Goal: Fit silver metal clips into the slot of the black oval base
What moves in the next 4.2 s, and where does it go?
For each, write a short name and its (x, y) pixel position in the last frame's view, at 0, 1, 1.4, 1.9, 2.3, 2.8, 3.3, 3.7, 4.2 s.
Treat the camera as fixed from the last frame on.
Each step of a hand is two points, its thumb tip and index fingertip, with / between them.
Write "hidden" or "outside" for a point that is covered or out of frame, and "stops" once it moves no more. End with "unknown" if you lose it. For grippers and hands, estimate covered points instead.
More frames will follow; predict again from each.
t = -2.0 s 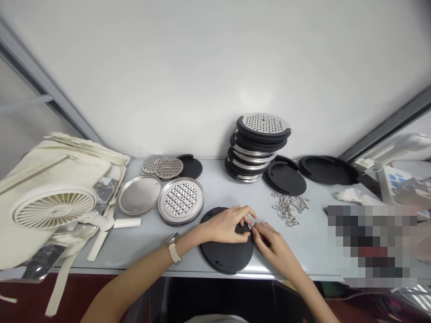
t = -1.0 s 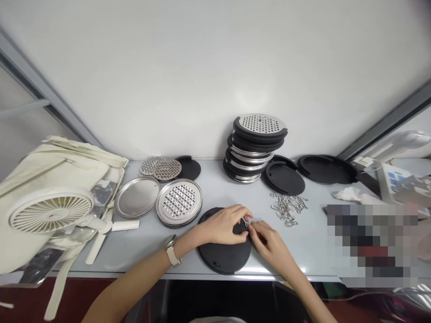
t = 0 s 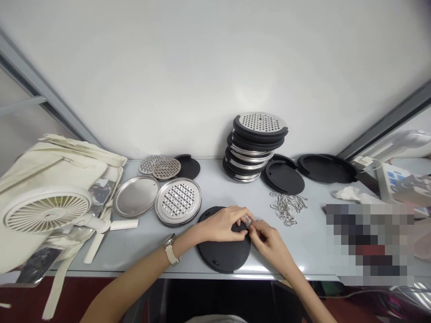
right hand: (250, 227)/(257, 240) (248, 224)/(248, 235) (248, 226)/(250, 237) (248, 225)/(251, 237) (248, 225)/(250, 237) (248, 226)/(253, 238) stops

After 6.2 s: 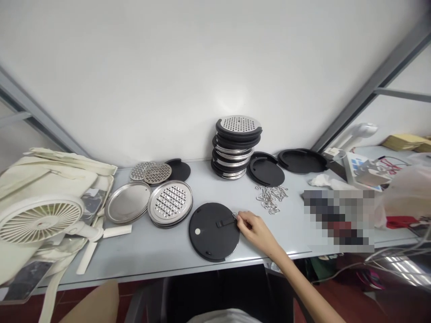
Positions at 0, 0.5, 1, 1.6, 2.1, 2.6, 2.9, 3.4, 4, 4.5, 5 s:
right hand: (238, 218)/(245, 229) (238, 218)/(246, 229) (238, 218)/(245, 230) (237, 218)/(246, 228) (236, 217)/(243, 229) (237, 216)/(243, 226) stops

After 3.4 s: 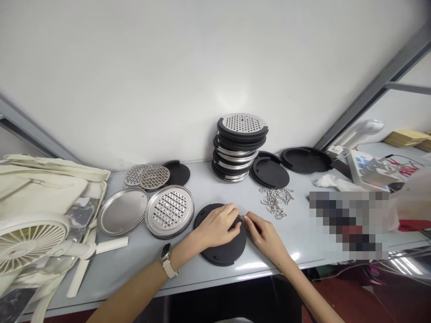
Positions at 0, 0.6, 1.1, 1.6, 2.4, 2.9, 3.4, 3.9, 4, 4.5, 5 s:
left hand: (238, 223)/(237, 223) (238, 224)/(246, 214) (238, 224)/(246, 216) (238, 224)/(246, 218) stops

